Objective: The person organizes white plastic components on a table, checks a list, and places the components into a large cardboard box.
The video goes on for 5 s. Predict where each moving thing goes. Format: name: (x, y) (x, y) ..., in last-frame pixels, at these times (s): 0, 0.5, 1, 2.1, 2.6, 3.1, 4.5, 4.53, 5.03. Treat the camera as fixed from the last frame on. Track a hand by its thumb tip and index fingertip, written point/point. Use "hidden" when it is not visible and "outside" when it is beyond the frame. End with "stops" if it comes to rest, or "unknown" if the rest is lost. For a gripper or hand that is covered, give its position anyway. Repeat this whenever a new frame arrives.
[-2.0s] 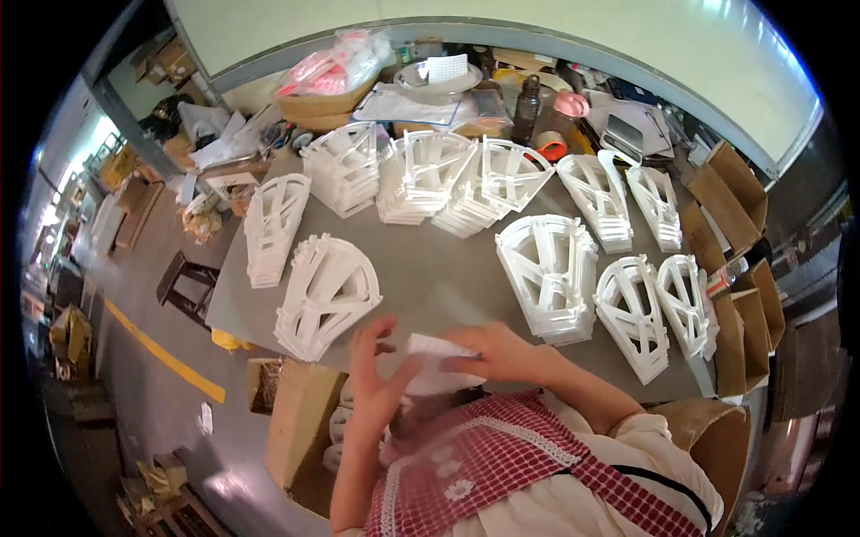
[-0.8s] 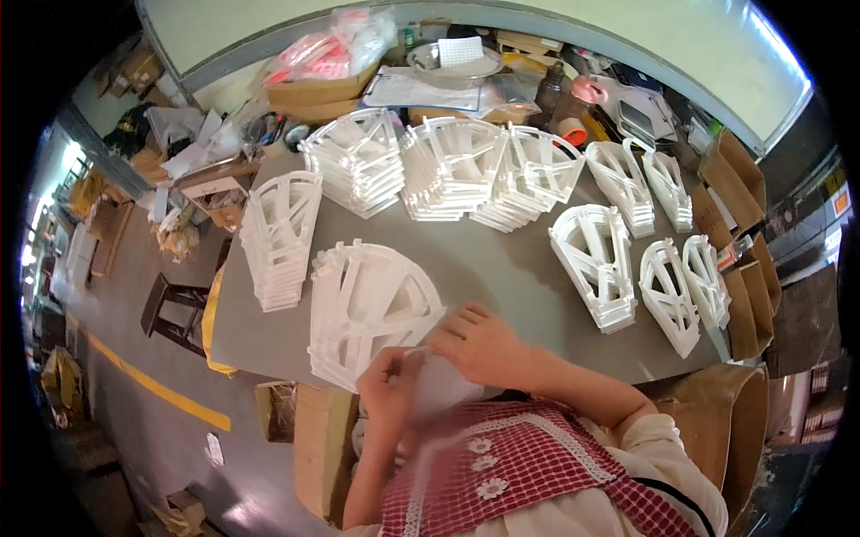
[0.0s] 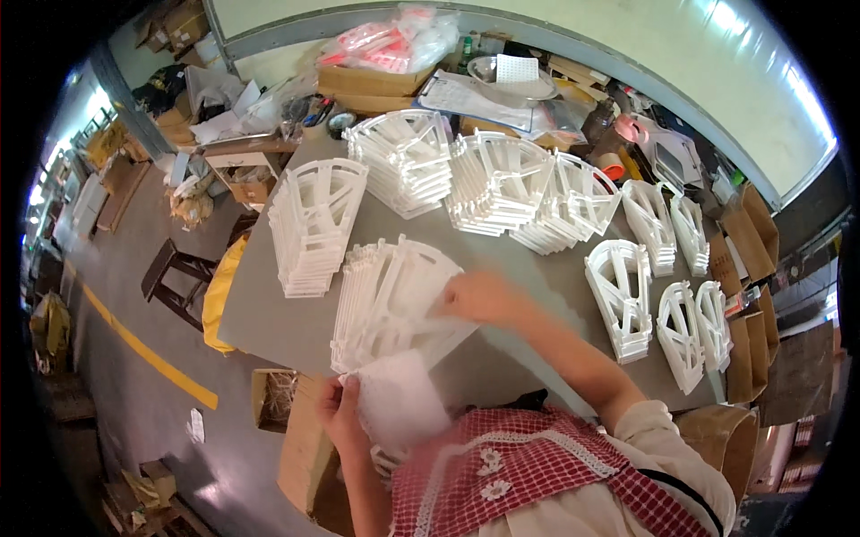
white sticker sheet: (399, 397) (377, 397) (348, 368) (307, 403) (386, 359) (429, 381) (402, 396) (403, 397) (412, 394)
white fan-shaped plastic frame: (410, 298) (498, 310) (523, 320) (523, 320) hidden hidden hidden hidden hidden
white fan-shaped plastic frame: hidden (408, 307) (408, 307) (494, 299) (514, 320) stops
left hand: (351, 377)/(354, 378) (326, 368)/(328, 359) (323, 342)/(332, 333) (289, 386)/(293, 374) (342, 339)/(345, 340) (404, 357)/(400, 342) (360, 380)/(360, 374) (360, 380)/(359, 375) (372, 374)/(371, 373)
right hand: (444, 315)/(454, 306) (523, 329)/(514, 315) (439, 301)/(437, 290) (518, 309)/(495, 288) (538, 325)/(516, 310) (426, 344)/(413, 332) (430, 280)/(430, 280) (428, 280)/(429, 281) (412, 292)/(420, 289)

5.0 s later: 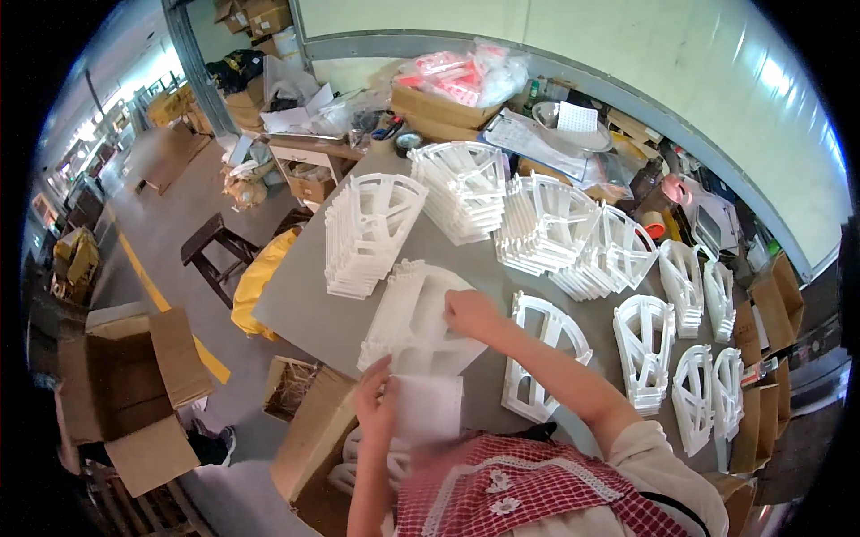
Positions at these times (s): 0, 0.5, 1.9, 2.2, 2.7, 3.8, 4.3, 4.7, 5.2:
white sticker sheet: (427, 407) (421, 403) (366, 410) (365, 408) (378, 402) (337, 414) (315, 419) (348, 387) (437, 400)
white fan-shaped plastic frame: (430, 317) (430, 317) (551, 354) (546, 356) (549, 352) (549, 352) hidden hidden hidden
white fan-shaped plastic frame: hidden hidden (433, 330) (433, 330) (433, 330) (444, 319) (568, 355) (547, 356) (556, 347)
left hand: (394, 380)/(392, 380) (383, 379)/(386, 374) (363, 349)/(378, 344) (362, 350)/(378, 344) (364, 350)/(386, 342) (325, 369)/(336, 362) (294, 372)/(309, 358) (326, 354)/(334, 348) (405, 367)/(407, 366)
right hand: (446, 313)/(454, 312) (449, 351)/(454, 348) (567, 375)/(569, 370) (562, 375)/(564, 371) (440, 319)/(435, 313) (466, 346)/(465, 329) (580, 379)/(579, 365) (562, 374)/(557, 360) (431, 370)/(428, 353)

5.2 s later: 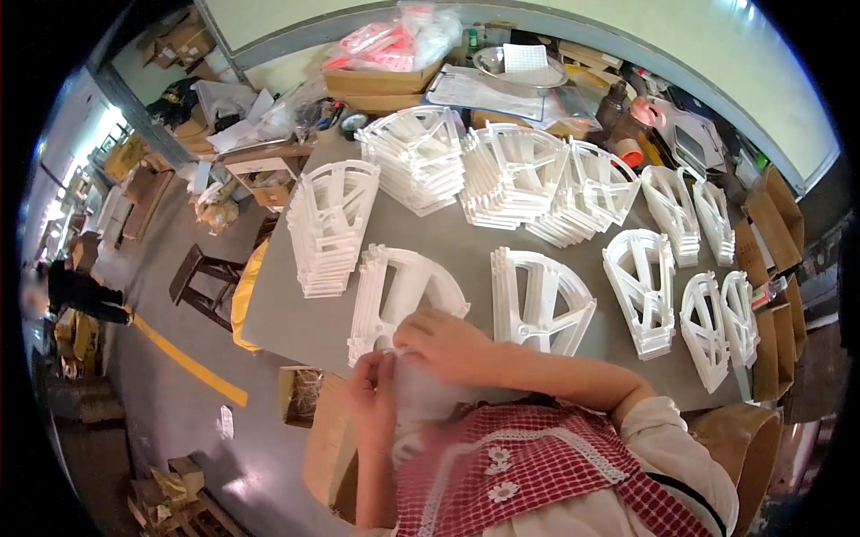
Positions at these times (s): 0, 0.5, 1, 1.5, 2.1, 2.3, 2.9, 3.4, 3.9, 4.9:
white sticker sheet: (427, 387) (428, 394) (396, 398) (373, 397) (386, 380) (382, 383) (383, 395) (380, 390) (391, 385) (413, 374)
white fan-shaped plastic frame: (408, 298) (408, 298) (405, 307) (450, 301) (566, 305) (563, 312) (556, 312) (554, 312) (552, 315) (549, 308)
left hand: (388, 360)/(391, 357) (385, 367)/(394, 368) (354, 386)/(362, 390) (327, 387)/(324, 380) (329, 362)/(334, 355) (328, 368)/(333, 362) (334, 367)/(342, 363) (332, 374)/(328, 369) (337, 371)/(338, 365) (392, 357)/(385, 349)
right hand: (414, 359)/(407, 342) (413, 331)/(410, 322) (423, 289)/(426, 274) (483, 325)/(477, 311) (585, 330)/(581, 311) (582, 336)/(577, 320) (515, 294)/(531, 297) (512, 292)/(532, 295) (503, 302)/(523, 302) (424, 340)/(415, 329)

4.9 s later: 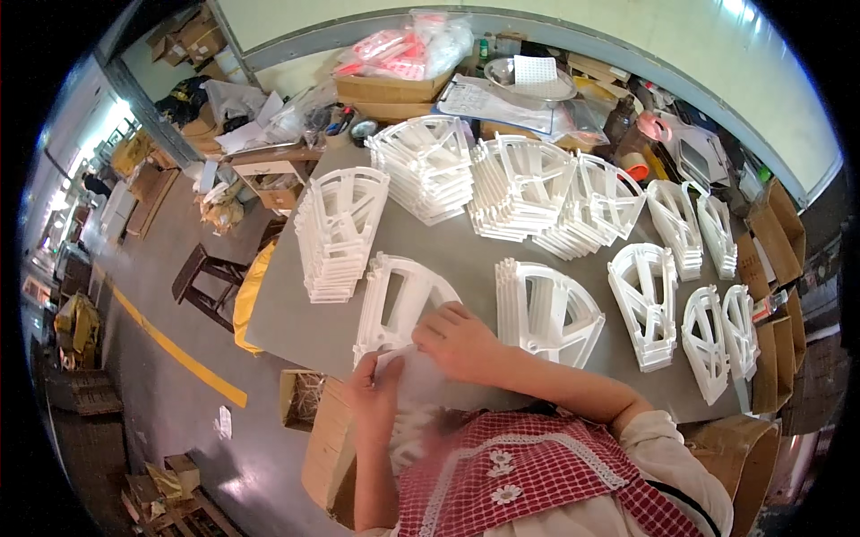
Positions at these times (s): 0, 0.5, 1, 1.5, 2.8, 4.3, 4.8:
white sticker sheet: (419, 381) (408, 400) (395, 399) (367, 399) (402, 355) (395, 370) (436, 371)
white fan-shaped plastic frame: (403, 306) (403, 306) (408, 313) (470, 320) (559, 317) hidden hidden
white fan-shaped plastic frame: hidden hidden hidden (399, 312) (399, 312) (568, 327) (554, 328)
left hand: (399, 364)/(392, 356) (382, 375)/(381, 369) (369, 386)/(369, 380) (335, 391)/(335, 382) (369, 335)/(374, 329) (368, 351)/(368, 342) (418, 354)/(414, 344)
right hand: (431, 348)/(423, 337) (423, 318)/(422, 312) (429, 315)/(436, 308) (513, 329)/(500, 322) (420, 290)/(427, 282) (595, 344)/(587, 333) (575, 348)/(571, 339)

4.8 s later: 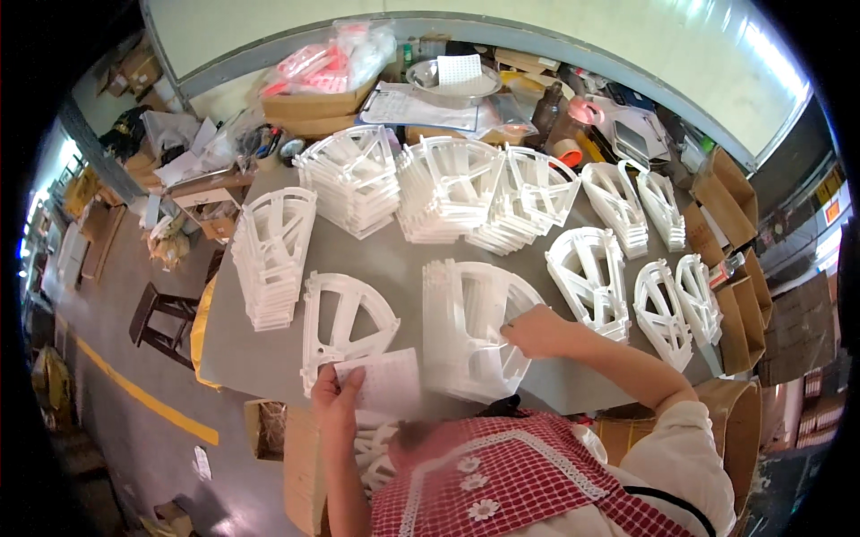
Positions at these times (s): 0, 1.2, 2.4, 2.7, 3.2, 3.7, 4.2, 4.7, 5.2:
white sticker sheet: (382, 385) (361, 412) (310, 420) (308, 404) (315, 427) (315, 438) (314, 440) (364, 378) (370, 405)
white fan-shaped plastic frame: (347, 326) (347, 326) (512, 318) (502, 319) (499, 314) (499, 314) hidden hidden hidden
white fan-shaped plastic frame: hidden hidden (344, 337) (344, 337) (344, 337) (342, 338) (502, 310) (499, 320) (505, 311)
left hand: (360, 371)/(356, 361) (332, 396)/(330, 390) (277, 417)/(277, 407) (272, 403)/(272, 393) (281, 430)/(278, 420) (280, 443)/(279, 434) (277, 439)/(278, 426) (337, 372)/(332, 362) (341, 392)/(337, 386)
right hand: (523, 343)/(517, 334) (361, 332)/(361, 329) (538, 334)/(534, 321) (525, 333)/(520, 324) (348, 322)/(345, 318) (356, 334)/(345, 326) (516, 305)/(494, 286) (507, 320)/(480, 303) (388, 368)/(384, 354)

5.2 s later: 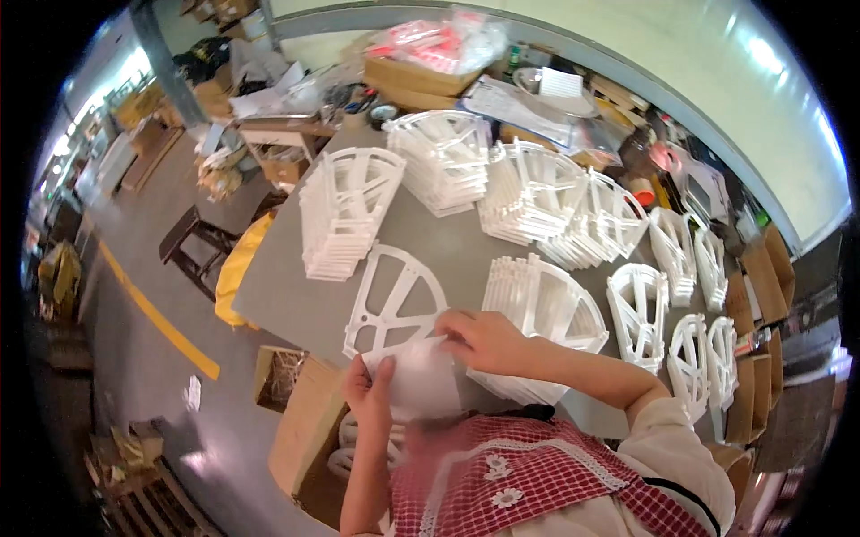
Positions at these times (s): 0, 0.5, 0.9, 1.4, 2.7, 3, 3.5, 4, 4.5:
white sticker sheet: (419, 379) (392, 381) (375, 391) (364, 417) (407, 337) (407, 337) (407, 337) (412, 336) (383, 314)
white fan-shaped plastic frame: (392, 303) (392, 303) (390, 304) (382, 343) (554, 336) (555, 334) (558, 335) (551, 334) (517, 310)
stack of white plastic frames: hidden hidden hidden hidden (538, 334) (539, 333) (542, 334) (536, 333) (498, 312)
left hand: (389, 360)/(385, 353) (361, 365)/(360, 361) (349, 378)/(348, 373) (334, 398)/(338, 389) (463, 357)/(461, 340) (496, 373)/(491, 375) (482, 361)/(480, 349) (418, 332)/(397, 292) (381, 313)/(363, 280)
right hand: (446, 347)/(445, 332) (406, 309)/(405, 302) (409, 280)/(411, 258) (411, 327)/(405, 305) (599, 357)/(609, 344) (589, 357)/(575, 361) (584, 367)/(573, 371) (572, 352)/(559, 353) (536, 332)/(525, 331)

